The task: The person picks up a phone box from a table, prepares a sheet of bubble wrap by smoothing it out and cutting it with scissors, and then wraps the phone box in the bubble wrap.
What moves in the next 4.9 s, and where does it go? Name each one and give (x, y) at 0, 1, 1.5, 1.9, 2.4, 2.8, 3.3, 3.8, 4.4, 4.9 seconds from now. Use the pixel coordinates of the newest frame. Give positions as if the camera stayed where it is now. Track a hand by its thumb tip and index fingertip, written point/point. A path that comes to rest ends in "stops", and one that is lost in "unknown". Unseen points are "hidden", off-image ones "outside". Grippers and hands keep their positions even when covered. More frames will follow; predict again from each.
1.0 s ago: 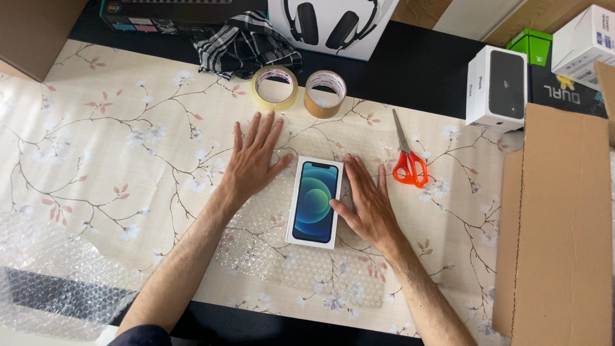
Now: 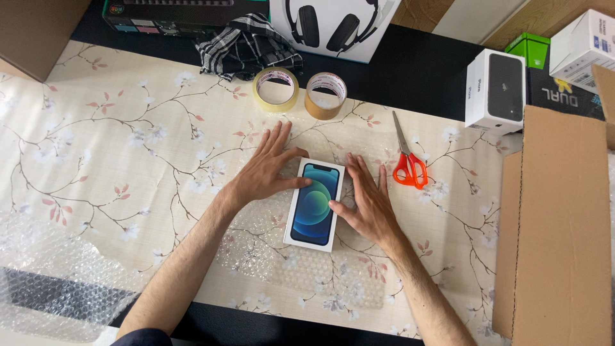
clear bubble wrap sheet: (307, 217) (307, 217) (307, 217) (308, 213) (306, 211) (299, 213) (299, 210) (298, 209) (303, 209) (306, 205)
left hand: (313, 183)/(311, 154) (314, 183)/(309, 156) (316, 195)/(310, 159) (316, 195)/(309, 158) (314, 195)/(310, 158) (314, 195)/(311, 156) (324, 177)/(318, 173) (315, 165)/(313, 153) (269, 174)/(239, 154) (291, 188)/(277, 151)
right hand: (328, 204)/(344, 164) (334, 203)/(345, 168) (367, 202)/(384, 215) (367, 210)/(374, 211) (352, 224)/(361, 204) (326, 223)/(318, 205) (323, 221)/(317, 198) (311, 248)/(297, 214) unknown

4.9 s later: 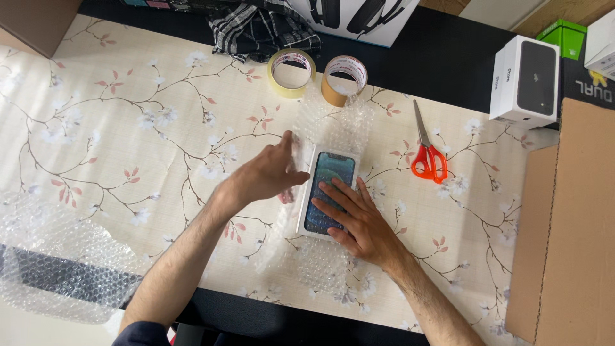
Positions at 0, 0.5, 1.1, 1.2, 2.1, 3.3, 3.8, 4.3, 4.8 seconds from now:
white phone box with blue-green phone picture: (329, 193) (329, 193) (329, 193) (329, 193) (330, 195) (330, 190) (330, 178) stops
clear bubble wrap sheet: (321, 196) (329, 196) (330, 197) (329, 197) (329, 198) (330, 190) (329, 181) stops
left hand: (306, 178)/(292, 139) (337, 176)/(332, 140) (341, 187)/(342, 149) (341, 193)/(342, 152) (348, 192)/(356, 156) (333, 166)/(311, 141) (327, 157)/(305, 132) (331, 239)/(315, 184) (322, 223)/(311, 193)
right hand: (327, 231)/(311, 203) (350, 221)/(330, 209) (363, 200)/(365, 176) (360, 198)/(360, 171) (343, 206)/(348, 181) (329, 246)/(329, 196) (338, 232)/(338, 193) (341, 213)/(337, 193) (346, 211)/(337, 196)

